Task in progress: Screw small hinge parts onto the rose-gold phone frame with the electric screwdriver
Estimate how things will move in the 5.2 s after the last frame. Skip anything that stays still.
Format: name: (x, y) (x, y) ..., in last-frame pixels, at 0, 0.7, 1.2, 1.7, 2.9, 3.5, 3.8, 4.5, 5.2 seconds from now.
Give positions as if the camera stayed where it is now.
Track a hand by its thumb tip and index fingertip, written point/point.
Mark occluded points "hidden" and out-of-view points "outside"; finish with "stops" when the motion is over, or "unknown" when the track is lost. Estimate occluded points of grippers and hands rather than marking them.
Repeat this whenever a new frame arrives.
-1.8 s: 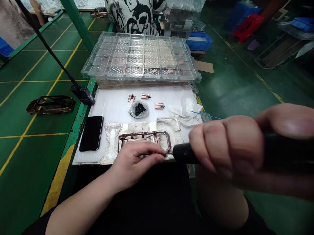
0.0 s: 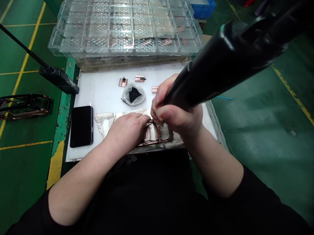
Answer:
black electric screwdriver: (209, 72) (211, 66) hidden hidden (242, 139) (186, 126) (175, 131) (165, 136) (170, 145)
left hand: (143, 126)/(147, 124) (143, 126)/(149, 124) (138, 106)/(136, 108) (133, 91)/(132, 95) (164, 154)/(160, 138) (157, 144)/(150, 149) stops
right hand: (150, 107)/(158, 101) (146, 107)/(160, 109) (215, 98)/(203, 88) unknown

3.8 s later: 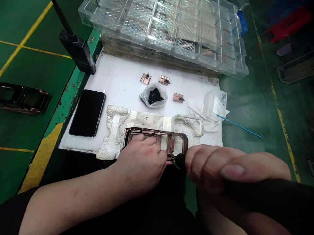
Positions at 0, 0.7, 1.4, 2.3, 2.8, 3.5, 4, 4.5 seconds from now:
black electric screwdriver: (255, 189) (232, 188) hidden hidden hidden hidden hidden hidden
rose-gold metal frame: (156, 146) (155, 145) (155, 145) (158, 143) (180, 171) (189, 176) outside (133, 198)
left hand: (170, 161)/(158, 164) (170, 160)/(160, 164) (169, 160)/(159, 163) (141, 155)/(143, 154) outside/(189, 194) unknown

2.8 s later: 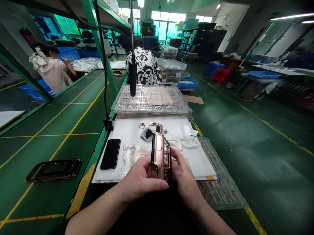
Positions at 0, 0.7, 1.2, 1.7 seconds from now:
rose-gold metal frame: (161, 155) (162, 153) (166, 195) (146, 179)
left hand: (169, 186)/(167, 164) (158, 169)/(156, 143) (156, 175)/(166, 162) (136, 164)/(144, 157)
right hand: (174, 159)/(169, 150) (170, 174)/(175, 152) (163, 188)/(158, 193) (155, 194)/(148, 197)

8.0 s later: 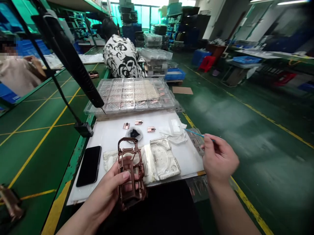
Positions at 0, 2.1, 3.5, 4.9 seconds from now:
rose-gold metal frame: (131, 173) (144, 167) stops
small rose-gold hinge part: hidden (208, 175) (154, 169) (154, 154)
left hand: (131, 170)/(132, 159) (139, 173)/(146, 166) (159, 172)/(158, 170) (145, 151)/(147, 156)
right hand: (207, 137)/(206, 136) (209, 164)/(209, 171) (155, 172)/(152, 178) (163, 157)/(159, 153)

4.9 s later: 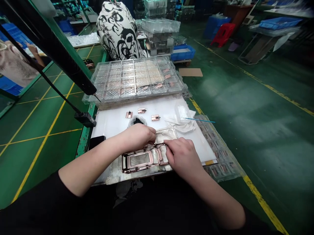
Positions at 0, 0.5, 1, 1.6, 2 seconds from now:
small rose-gold hinge part: (158, 144) (154, 145) (152, 147) hidden hidden
left hand: (149, 141)/(151, 146) (148, 141)/(147, 147) (146, 148)/(149, 149) (145, 152)/(148, 148) (145, 152)/(145, 148)
right hand: (169, 146)/(164, 143) (161, 154)/(155, 150) (163, 156)/(156, 148) (132, 91)/(138, 89) (135, 92)/(141, 90)

